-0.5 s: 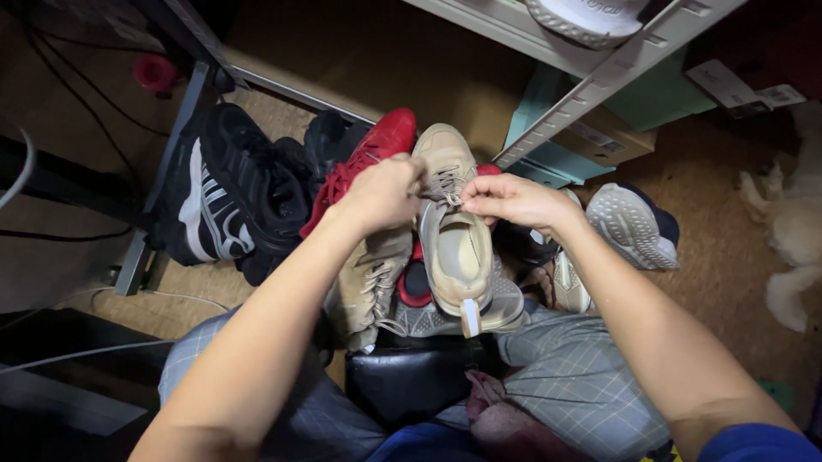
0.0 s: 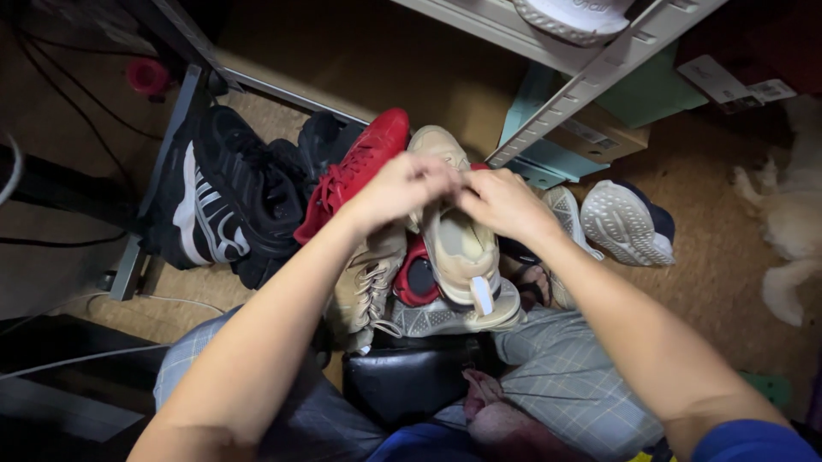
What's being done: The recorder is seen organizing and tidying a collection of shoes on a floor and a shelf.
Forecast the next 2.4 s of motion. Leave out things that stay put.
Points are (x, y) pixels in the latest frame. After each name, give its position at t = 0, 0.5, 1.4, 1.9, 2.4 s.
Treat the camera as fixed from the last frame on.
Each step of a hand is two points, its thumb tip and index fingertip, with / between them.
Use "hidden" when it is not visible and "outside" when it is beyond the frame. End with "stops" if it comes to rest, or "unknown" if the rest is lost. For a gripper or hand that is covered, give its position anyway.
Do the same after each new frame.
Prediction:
beige sneaker with white heel tab: (456, 225) (454, 220) (444, 227) (435, 231) (458, 213)
left hand: (447, 183)/(456, 188) (442, 195)/(445, 191) (447, 230)/(465, 195) (421, 209)/(432, 180) (435, 178)/(430, 178)
right hand: (455, 195)/(455, 186) (520, 130)/(521, 172) (466, 197)/(437, 159) (464, 191)/(460, 197) (501, 138)/(493, 144)

